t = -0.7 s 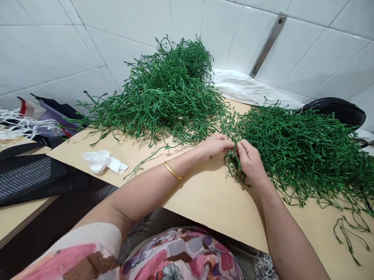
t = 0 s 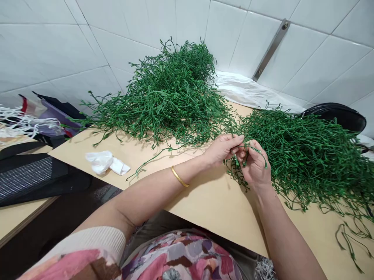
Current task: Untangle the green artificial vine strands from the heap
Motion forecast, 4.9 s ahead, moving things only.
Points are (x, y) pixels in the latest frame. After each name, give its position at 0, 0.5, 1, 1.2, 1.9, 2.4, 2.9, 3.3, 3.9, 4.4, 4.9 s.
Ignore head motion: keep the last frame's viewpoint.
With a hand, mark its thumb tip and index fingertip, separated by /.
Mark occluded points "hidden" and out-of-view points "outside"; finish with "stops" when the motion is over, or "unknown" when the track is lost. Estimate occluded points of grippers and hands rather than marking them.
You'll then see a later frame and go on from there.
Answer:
green artificial vine strand: (244, 150) (240, 158) (237, 156) (238, 155) (230, 153) (236, 155) (231, 142) (232, 141) (235, 146) (232, 143) (244, 149)
left hand: (248, 136)/(238, 149) (248, 152)/(238, 156) (246, 158)/(244, 155) (247, 155)/(241, 153) (235, 143)/(230, 146) (245, 142)/(239, 149) (238, 132)/(236, 142) (236, 134)/(236, 142) (239, 135)/(243, 141) (237, 132)/(242, 134) (247, 161)/(250, 169)
right hand: (247, 144)/(247, 150) (241, 151)/(243, 158) (245, 150)/(249, 162) (253, 148)/(255, 160) (235, 152)/(235, 158) (247, 152)/(250, 164) (264, 159)/(262, 171) (255, 144)/(252, 140) (237, 151)/(235, 150) (253, 143)/(247, 144) (248, 145)/(244, 139)

